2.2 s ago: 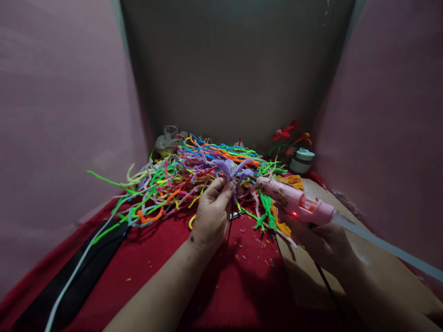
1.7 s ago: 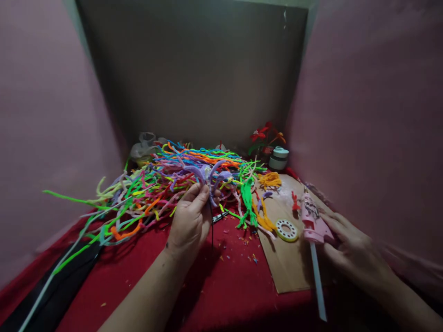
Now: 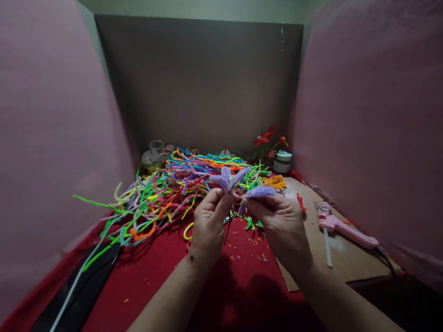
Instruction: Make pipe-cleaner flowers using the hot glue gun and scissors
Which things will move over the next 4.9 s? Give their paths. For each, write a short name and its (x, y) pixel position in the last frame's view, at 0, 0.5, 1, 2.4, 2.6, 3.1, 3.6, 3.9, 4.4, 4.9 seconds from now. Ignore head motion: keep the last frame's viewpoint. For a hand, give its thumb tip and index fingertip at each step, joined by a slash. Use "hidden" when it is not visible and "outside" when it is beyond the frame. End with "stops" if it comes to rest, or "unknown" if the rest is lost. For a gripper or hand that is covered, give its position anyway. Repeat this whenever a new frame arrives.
purple pipe-cleaner flower: (229, 183) (238, 188) (241, 188) (247, 187) (244, 190) (240, 194) (242, 192) (240, 197) (219, 178) (223, 180)
left hand: (233, 194)/(237, 199) (236, 198)/(237, 205) (238, 200)/(237, 204) (250, 212)/(246, 201) (245, 213)/(245, 209) (242, 207)/(242, 202) (247, 207)/(245, 211) (246, 210)/(241, 217) (229, 193)/(227, 200) (230, 196)/(225, 199)
right hand: (242, 201)/(243, 202) (240, 200)/(236, 201) (239, 205)/(240, 200) (243, 196)/(245, 196) (241, 201)/(244, 200) (237, 202)/(239, 200) (243, 207)/(244, 204) (249, 206)/(249, 209) (272, 185)/(266, 185) (282, 176)/(280, 177)

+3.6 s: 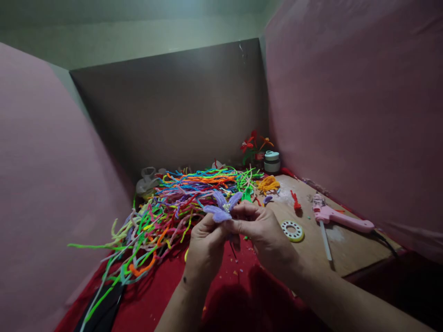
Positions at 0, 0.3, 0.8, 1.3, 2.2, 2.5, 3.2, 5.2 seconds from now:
pink hot glue gun: (328, 214) (328, 214) (328, 214) (328, 214) (328, 214) (328, 214) (328, 214) (249, 204)
purple pipe-cleaner flower: (224, 208) (223, 213) (201, 200) (207, 200) (225, 204) (222, 203) (220, 204) (198, 200)
left hand: (232, 222)/(232, 225) (233, 225)/(230, 232) (211, 213)/(213, 219) (215, 213)/(213, 216) (232, 220)/(234, 217) (231, 218)/(230, 216) (229, 216)/(228, 214) (208, 207)/(208, 211)
right hand: (224, 225)/(227, 220) (229, 223)/(232, 224) (259, 191)/(254, 191) (270, 178)/(269, 179) (252, 202)/(250, 205) (255, 203)/(255, 200) (266, 207)/(272, 219) (250, 217)/(245, 231)

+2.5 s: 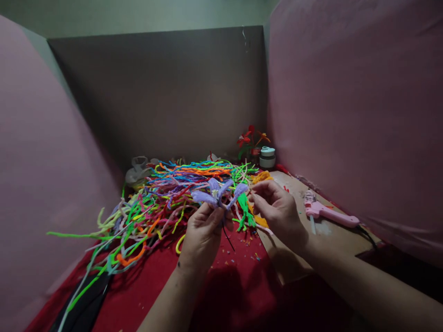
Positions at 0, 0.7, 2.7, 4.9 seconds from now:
pink hot glue gun: (320, 209) (320, 209) (245, 196) hidden
purple pipe-cleaner flower: (217, 195) (215, 196) (191, 191) (192, 190)
left hand: (225, 209)/(224, 208) (223, 208)/(222, 206) (202, 198)/(202, 203) (201, 198)/(202, 202)
right hand: (250, 196)/(250, 192) (261, 200)/(266, 212) (244, 209)/(239, 223) unknown

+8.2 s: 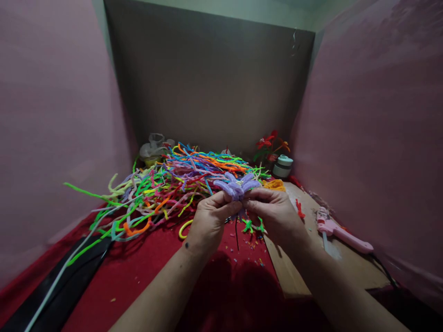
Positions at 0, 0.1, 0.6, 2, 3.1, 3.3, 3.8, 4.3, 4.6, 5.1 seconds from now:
purple pipe-cleaner flower: (237, 186) (237, 187) (243, 192) (251, 201) (254, 201) (251, 204) (254, 202) (256, 194) (252, 196) (250, 199)
left hand: (244, 203)/(245, 195) (244, 204)/(246, 194) (246, 209)/(247, 208) (250, 222)/(249, 218) (250, 207)/(249, 200) (244, 203)/(244, 204) (248, 206)/(240, 199) (250, 210)/(247, 207) (242, 210)/(255, 204) (244, 214)/(255, 212)
right hand: (242, 203)/(241, 204) (241, 204)/(241, 202) (247, 208)/(250, 210) (251, 219)/(249, 216) (246, 218)/(250, 218) (247, 224)/(258, 226) (247, 220)/(253, 224) (250, 208)/(250, 212) (246, 210)/(247, 221) (245, 216)/(248, 222)

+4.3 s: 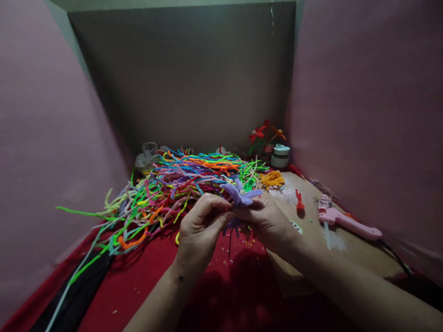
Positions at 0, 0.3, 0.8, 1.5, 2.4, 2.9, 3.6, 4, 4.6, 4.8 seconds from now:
purple pipe-cleaner flower: (240, 195) (235, 198) (233, 202) (235, 199) (235, 219) (235, 232) (234, 248) (239, 230) (240, 248) (239, 234)
left hand: (234, 213)/(230, 210) (227, 214)/(236, 207) (226, 219)/(236, 217) (224, 217)/(213, 201) (244, 242)/(237, 250) (243, 252)/(236, 265) (237, 267)/(230, 273) (226, 234)/(224, 227) (236, 251)/(226, 256) (231, 235)/(223, 233)
right hand: (233, 211)/(236, 215) (229, 214)/(233, 224) (227, 221)/(233, 226) (231, 212)/(235, 230) (232, 238)/(238, 245) (239, 251)/(248, 259) (244, 263)/(246, 286) (239, 249)/(234, 258) (240, 270)/(227, 285) (245, 258)/(230, 273)

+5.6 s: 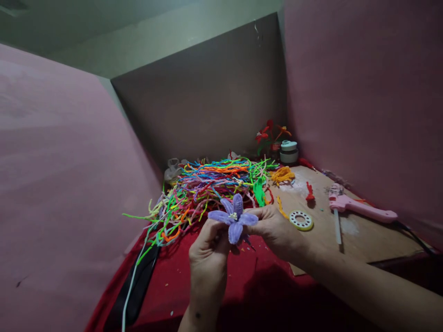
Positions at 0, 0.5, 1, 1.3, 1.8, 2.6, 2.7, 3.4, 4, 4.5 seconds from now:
purple pipe-cleaner flower: (234, 218) (226, 220) (215, 216) (218, 215) (199, 208) (212, 183) (214, 182) (214, 186) (220, 187) (222, 188)
yellow-green tape roll with white core: (301, 219) (301, 219) (301, 219) (301, 219) (301, 219) (307, 204) (298, 196) (248, 198) (251, 200) (255, 204)
left hand: (236, 231)/(234, 230) (236, 232)/(233, 226) (232, 226)/(225, 213) (234, 227)/(233, 215) (216, 212)/(215, 210) (223, 188)/(222, 189) (224, 190)/(223, 189) (224, 194)/(225, 193) (229, 196)/(231, 193) (232, 199)/(233, 195)
right hand: (237, 222)/(233, 236) (233, 228)/(236, 230) (229, 225)/(239, 222) (229, 225)/(241, 220) (227, 213)/(235, 211) (304, 211)/(292, 191) (298, 206)/(287, 184) (254, 197)/(245, 186) (251, 209)/(246, 190) (259, 207)/(247, 206)

